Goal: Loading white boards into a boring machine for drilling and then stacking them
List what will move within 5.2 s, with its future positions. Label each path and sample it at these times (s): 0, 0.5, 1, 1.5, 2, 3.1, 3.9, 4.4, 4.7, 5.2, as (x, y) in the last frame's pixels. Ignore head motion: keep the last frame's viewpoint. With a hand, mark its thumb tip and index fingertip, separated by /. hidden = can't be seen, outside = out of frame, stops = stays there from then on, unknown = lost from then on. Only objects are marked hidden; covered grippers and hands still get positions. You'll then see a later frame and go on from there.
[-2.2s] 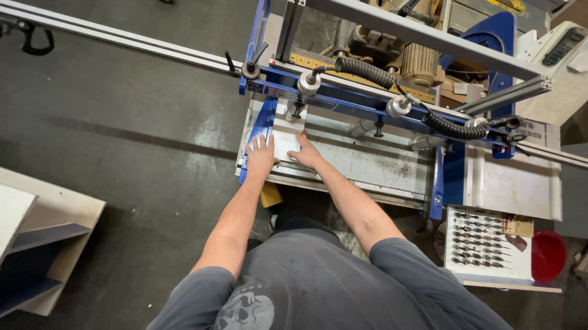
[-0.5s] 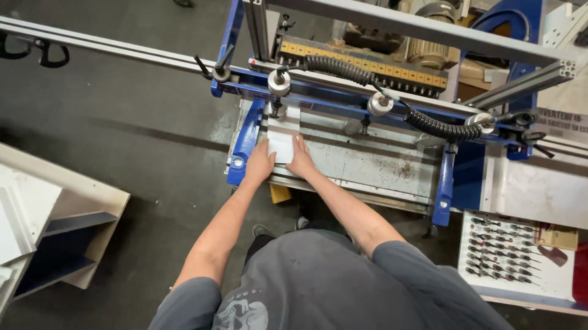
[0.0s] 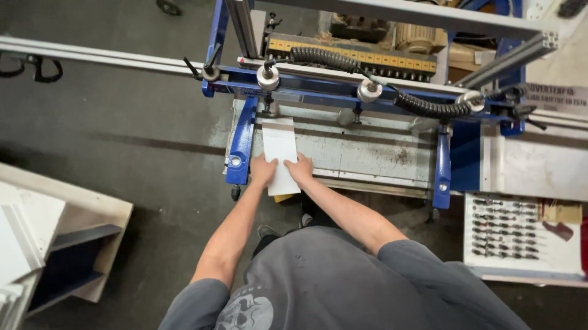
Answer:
white rectangular board: (280, 155) (291, 190) (281, 167) (270, 143) (267, 130) stops
left hand: (279, 158)/(266, 153) (275, 197)/(272, 193) (268, 195)/(270, 196) (258, 176)/(259, 179) (265, 163)/(253, 138) (262, 153)/(253, 133) stops
right hand: (283, 160)/(295, 152) (323, 178)/(309, 180) (290, 173)/(299, 160) (275, 162)/(284, 150) (270, 147)/(280, 130) (270, 156)/(275, 129) stops

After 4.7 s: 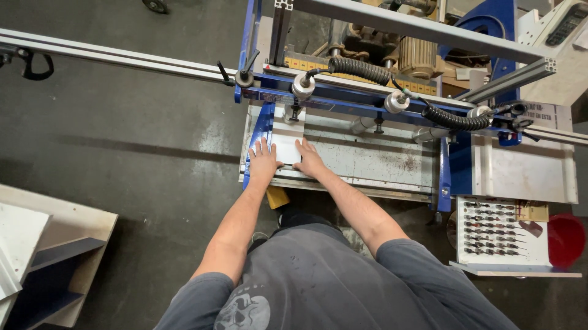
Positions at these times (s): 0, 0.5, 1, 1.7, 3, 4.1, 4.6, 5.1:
white rectangular board: (288, 136) (288, 137) (293, 137) (303, 150) outside outside hidden hidden
white rectangular board: hidden hidden hidden hidden (42, 177) (42, 177) (42, 177) (42, 228)
left hand: (282, 164)/(273, 144) (282, 164)/(274, 144) (286, 164)/(278, 144) (296, 159)/(281, 160) outside outside outside outside
right hand: (293, 167)/(297, 140) (293, 167)/(297, 140) (296, 171)/(302, 141) (307, 164)/(319, 154) outside outside outside outside/(9, 291)

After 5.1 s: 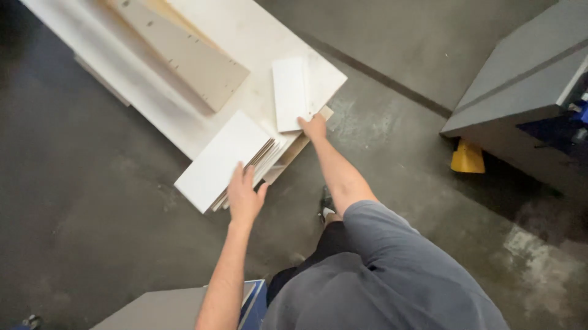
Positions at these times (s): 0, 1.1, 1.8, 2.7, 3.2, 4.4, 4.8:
white rectangular board: (291, 93) (429, 160) (550, 141) (548, 116) (559, 99) (575, 95) (572, 97)
left hand: (267, 186)/(251, 171) (469, 182)/(466, 170) outside outside outside outside outside
right hand: (299, 120)/(312, 120) (476, 200)/(502, 195) outside outside outside outside outside

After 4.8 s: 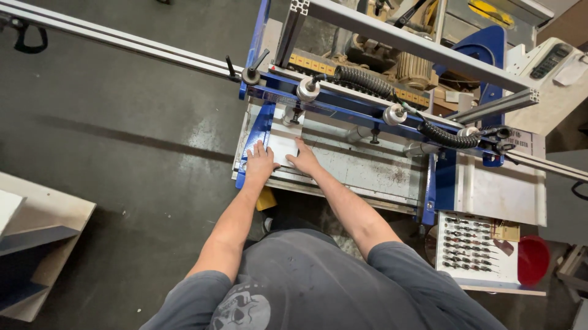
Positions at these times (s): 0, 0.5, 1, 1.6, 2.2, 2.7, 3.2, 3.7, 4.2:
white rectangular board: (285, 138) (285, 137) (285, 137) (288, 137) (291, 142) (293, 156) (306, 197) (302, 186) (289, 165)
left hand: (279, 164)/(269, 146) (279, 165)/(269, 147) (280, 164)/(270, 147) (282, 165)/(271, 146) (285, 164)/(275, 149) (284, 163)/(271, 157) (294, 205)/(288, 190) (280, 201)/(280, 202) (269, 191)/(267, 192)
right hand: (285, 156)/(295, 138) (285, 156)/(296, 138) (284, 155)/(296, 137) (286, 163)/(298, 138) (293, 171)/(303, 141) (300, 165)/(312, 156) (329, 200)/(322, 194) (314, 200)/(319, 186) (297, 177)/(301, 168)

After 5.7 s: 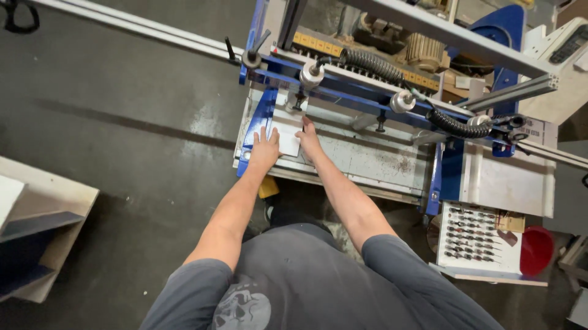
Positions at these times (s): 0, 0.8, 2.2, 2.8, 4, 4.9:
white rectangular board: (288, 127) (287, 125) (287, 123) (289, 125) (303, 169) outside
left hand: (282, 152)/(277, 131) (280, 152)/(276, 131) (280, 152)/(275, 131) (282, 153)/(277, 132) (289, 175)/(279, 183) outside
right hand: (295, 132)/(304, 114) (293, 132)/(303, 114) (293, 132)/(303, 115) (294, 143)/(304, 118) (306, 193)/(311, 180) outside

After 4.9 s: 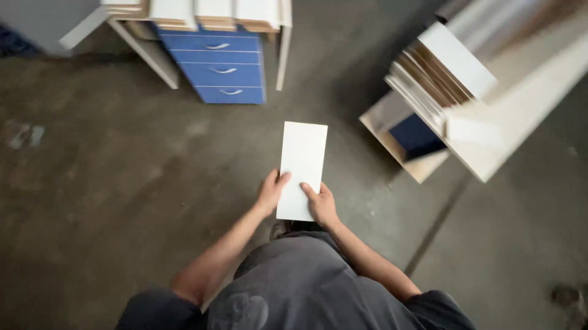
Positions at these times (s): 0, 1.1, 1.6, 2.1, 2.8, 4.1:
white rectangular board: (301, 171) outside hidden hidden hidden hidden
white rectangular board: (473, 131) (473, 131) (473, 131) (473, 131) (481, 121) outside
left hand: (288, 167)/(280, 168) outside outside (411, 96)/(421, 88) (470, 127)/(486, 105) outside
right hand: (301, 182)/(306, 185) (275, 53)/(274, 62) (308, 97)/(306, 106) (375, 130)/(371, 135) (447, 177)/(439, 179) outside

